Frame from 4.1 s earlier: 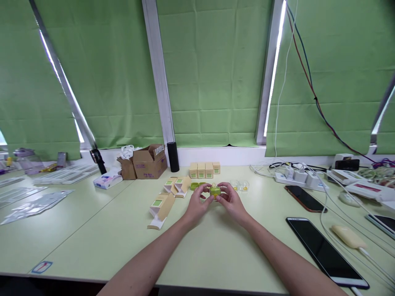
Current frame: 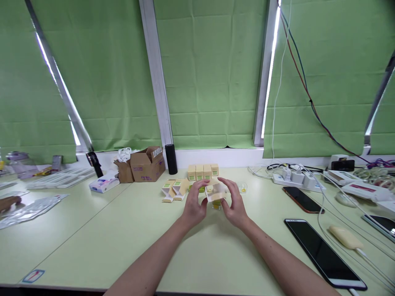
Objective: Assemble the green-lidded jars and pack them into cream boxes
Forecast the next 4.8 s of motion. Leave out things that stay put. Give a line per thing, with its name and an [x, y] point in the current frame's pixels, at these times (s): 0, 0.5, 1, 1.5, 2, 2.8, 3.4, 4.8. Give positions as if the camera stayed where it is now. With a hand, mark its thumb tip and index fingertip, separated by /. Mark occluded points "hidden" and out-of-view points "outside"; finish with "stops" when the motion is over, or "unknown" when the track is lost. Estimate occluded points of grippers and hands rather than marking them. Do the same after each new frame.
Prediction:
left hand: [208, 197]/[208, 186] [210, 195]/[201, 182] [204, 185]/[197, 181] [204, 185]/[200, 181] [212, 195]/[210, 184] [213, 195]/[210, 186] [213, 197]/[213, 182] [210, 193]/[206, 185]

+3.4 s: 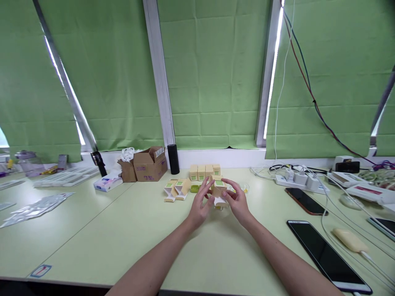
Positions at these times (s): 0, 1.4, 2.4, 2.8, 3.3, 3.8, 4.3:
cream box with green label: [218, 191] [213, 187] [214, 187] [214, 187] [214, 182] [212, 181] [205, 185]
left hand: [215, 197]/[215, 182] [212, 192]/[208, 185] [214, 194]/[209, 186] [214, 193]/[209, 186] [212, 193]/[210, 184] [211, 191]/[207, 181] [206, 188]/[199, 182]

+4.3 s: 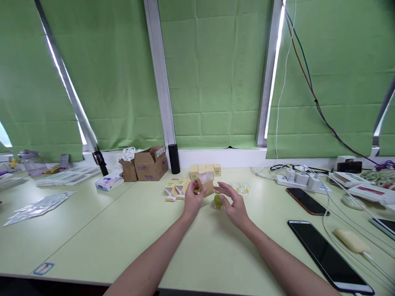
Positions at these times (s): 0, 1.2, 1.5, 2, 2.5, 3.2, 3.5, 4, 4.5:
clear jar with green lid: [218, 202] [225, 199] [225, 199] [226, 182] [222, 188] [219, 197] [219, 199] [218, 203] [219, 204]
cream box with green label: [206, 185] [210, 199] [210, 201] [217, 206] [219, 208] stops
left hand: [207, 188]/[200, 181] [205, 189]/[206, 188] [206, 190]/[206, 186] [213, 192]/[213, 190] [211, 195]/[213, 191] [208, 200]/[214, 192] stops
right hand: [220, 196]/[217, 184] [228, 203]/[225, 197] [228, 202]/[225, 196] [229, 187]/[229, 177] [225, 192]/[222, 182] [223, 202]/[221, 195] [222, 204]/[221, 197] [221, 198]/[219, 201] [222, 196]/[219, 200]

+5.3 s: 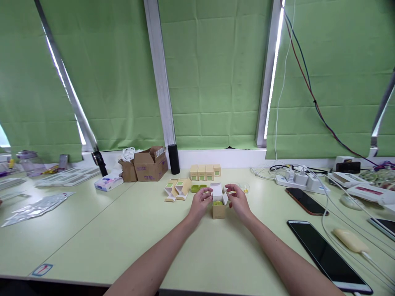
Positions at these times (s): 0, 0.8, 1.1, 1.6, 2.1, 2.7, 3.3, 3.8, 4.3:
right hand: [228, 196]/[225, 188] [224, 196]/[224, 189] [221, 197]/[222, 191] [220, 199]/[221, 192] [220, 199]/[220, 192] [222, 199]/[220, 197] [225, 203]/[224, 204] [225, 206]/[226, 209] [228, 204]/[223, 197]

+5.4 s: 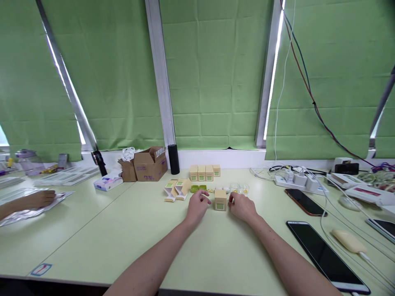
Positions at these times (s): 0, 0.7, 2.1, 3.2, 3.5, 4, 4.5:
cream box with green label: [220, 201] [220, 200] [219, 177] [218, 174] stops
left hand: [206, 201]/[209, 197] [205, 206]/[209, 203] [207, 206]/[212, 204] [206, 205]/[211, 205] [204, 200]/[208, 201] [201, 192]/[201, 189] [205, 195]/[206, 198]
right hand: [232, 205]/[232, 204] [227, 204]/[225, 192] [223, 182]/[221, 182] [221, 191]/[218, 190] [222, 208]/[219, 208] [221, 210]/[219, 209] [222, 206]/[219, 201]

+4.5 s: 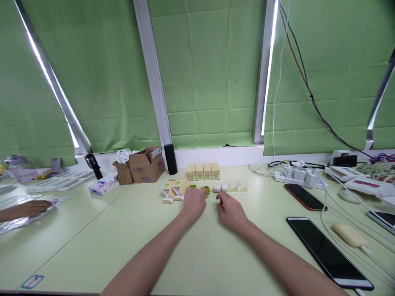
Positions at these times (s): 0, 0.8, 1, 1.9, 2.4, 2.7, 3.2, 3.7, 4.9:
green square lid: [206, 190] [215, 195] [215, 195] [214, 193] [214, 196] [215, 196] [211, 198] [200, 190] [209, 194]
small yellow piece: hidden hidden hidden hidden hidden hidden hidden [210, 191] [218, 196]
left hand: [204, 195]/[204, 198] [211, 201]/[213, 197] [209, 201]/[210, 191] [210, 196]/[210, 188] [208, 193]/[211, 199] [206, 199]/[213, 187] [208, 202]/[215, 191] [202, 197]/[200, 185] [208, 202]/[208, 189]
right hand: [221, 206]/[218, 201] [221, 201]/[218, 189] [220, 201]/[218, 190] [220, 200]/[219, 186] [218, 202]/[215, 189] [217, 203]/[217, 192] [218, 201]/[217, 191] [218, 200]/[210, 196] [219, 195]/[217, 193]

